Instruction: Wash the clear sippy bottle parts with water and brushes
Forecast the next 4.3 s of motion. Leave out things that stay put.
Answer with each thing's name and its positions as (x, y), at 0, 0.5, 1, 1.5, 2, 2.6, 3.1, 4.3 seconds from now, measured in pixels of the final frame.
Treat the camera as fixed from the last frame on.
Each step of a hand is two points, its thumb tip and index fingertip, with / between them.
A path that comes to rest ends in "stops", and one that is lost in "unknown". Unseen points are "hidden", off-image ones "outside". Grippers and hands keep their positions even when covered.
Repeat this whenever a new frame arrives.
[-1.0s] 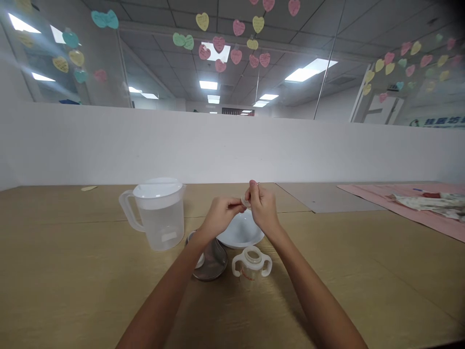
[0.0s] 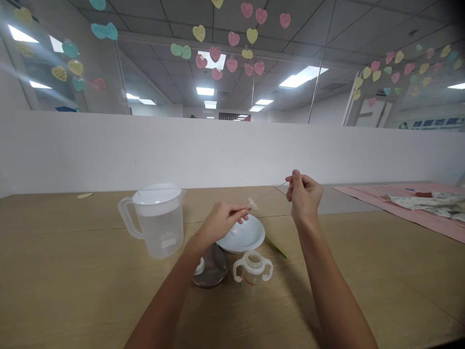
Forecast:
thin wire straw brush: (270, 192) (248, 211) (238, 234) (238, 234) (238, 234) (238, 234) hidden hidden
clear straw with disc top and weighted end: (250, 206) (236, 207) (238, 211) (242, 210) (243, 221) (246, 226) (241, 228) (245, 253)
white screw collar with nipple: (200, 267) (200, 267) (200, 267) (200, 267) (200, 267) (200, 267) (200, 267) (234, 211)
left hand: (249, 210)/(251, 219) (233, 209)/(235, 214) (236, 215)/(234, 219) (239, 216)/(231, 222) (260, 275)/(260, 257) (215, 239)/(209, 237) unknown
right hand: (296, 170)/(284, 181) (266, 194)/(264, 199) (243, 209)/(243, 198) (242, 214)/(238, 212) (246, 224)/(243, 224) (244, 225)/(241, 227) (235, 223)/(234, 226) (227, 220)/(224, 203)

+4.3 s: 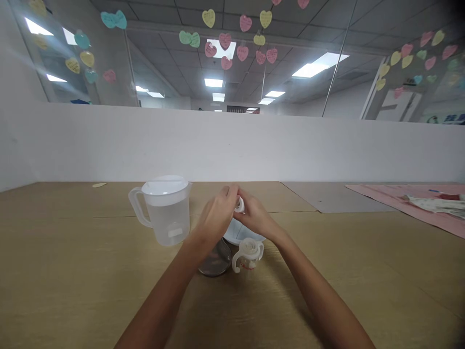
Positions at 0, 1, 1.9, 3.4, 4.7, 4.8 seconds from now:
white screw collar with nipple: (239, 204) (249, 197) (253, 242) (250, 245) stops
left hand: (235, 199)/(237, 199) (237, 198)/(239, 200) (249, 269)/(257, 247) (240, 265)/(252, 250) (206, 239)/(206, 235) (204, 235)/(205, 231)
right hand: (232, 213)/(229, 196) (241, 201)/(242, 192) (253, 242)/(247, 241) (245, 240)/(249, 238) (248, 225)/(251, 220) (251, 223)/(253, 218)

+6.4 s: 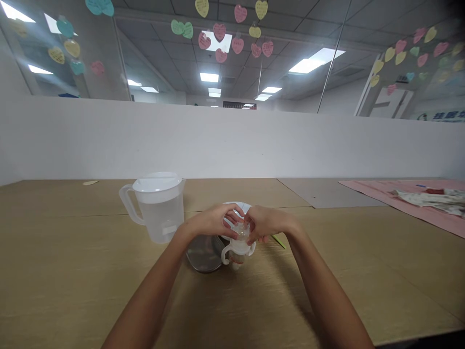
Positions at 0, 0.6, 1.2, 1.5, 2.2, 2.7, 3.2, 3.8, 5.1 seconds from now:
white screw collar with nipple: (240, 241) (240, 241) (240, 241) (240, 241) (240, 241) (240, 241) (234, 249) (237, 242) (258, 191)
clear dome bottle cap: (240, 229) (241, 230) (241, 233) (237, 236) (249, 212) (240, 224) hidden hidden (247, 227)
left hand: (239, 240)/(245, 219) (240, 241)/(244, 227) (240, 252)/(229, 221) (240, 266)/(235, 237) (240, 268)/(233, 238) (239, 267)/(233, 240) (239, 268)/(233, 237) (239, 264)/(233, 243) (239, 226)/(239, 225)
right hand: (249, 246)/(250, 238) (249, 249)/(251, 240) (251, 252)/(240, 225) (235, 253)/(235, 238) (250, 221)/(245, 207) (236, 225)/(236, 227) (241, 260)/(226, 250) (241, 231)/(225, 226) (266, 181)/(265, 180)

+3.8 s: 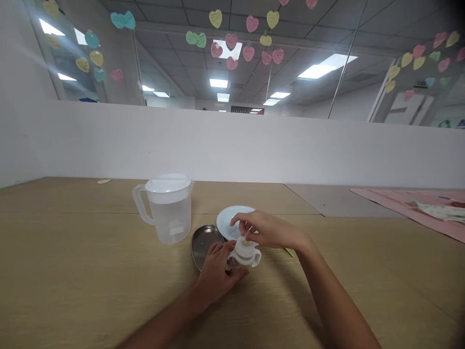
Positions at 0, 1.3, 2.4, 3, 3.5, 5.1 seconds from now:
white screw collar with nipple: (246, 245) (268, 195) (249, 208) (245, 208) (230, 223) (234, 229)
left hand: (245, 269)/(239, 246) (246, 230)/(245, 229) (258, 217)/(256, 209) (251, 217)/(253, 207) (235, 227)/(229, 221) unknown
right hand: (249, 234)/(233, 229) (275, 186)/(275, 185) (249, 203)/(253, 216) (252, 206)/(242, 210) (249, 234)/(255, 233) (290, 225)/(288, 233)

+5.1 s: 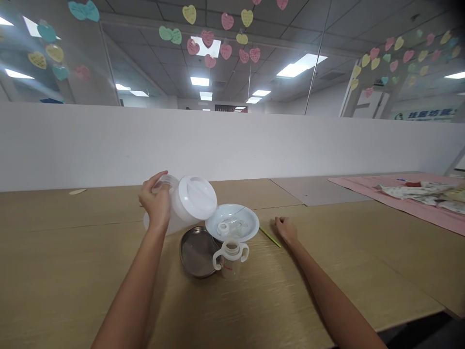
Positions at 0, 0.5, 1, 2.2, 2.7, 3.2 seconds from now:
translucent plastic pitcher with lid: hidden (191, 206) (189, 206) hidden (196, 219) (198, 216)

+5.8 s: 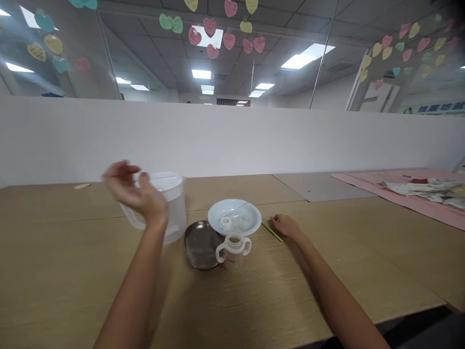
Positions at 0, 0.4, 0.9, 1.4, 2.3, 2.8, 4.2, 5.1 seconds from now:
clear straw with disc top and weighted end: hidden hidden hidden (235, 210) (229, 185) (224, 188) (225, 187) (198, 242)
yellow sponge brush with green handle: (270, 231) (263, 222) (262, 222) (270, 202) (260, 194) (247, 206) stops
left hand: (160, 177)/(155, 165) (239, 221)/(244, 225) (245, 223)/(240, 229) (239, 213)/(238, 212) (230, 184)/(233, 187) (224, 178)/(227, 176) (229, 180)/(226, 178) (215, 222)/(210, 222)
right hand: (271, 218)/(275, 226) (267, 229)/(267, 230) (266, 227)/(266, 228) (277, 211)/(277, 215) (266, 211)/(263, 207) (262, 217)/(256, 209) (262, 219)/(256, 214) (264, 217)/(259, 213)

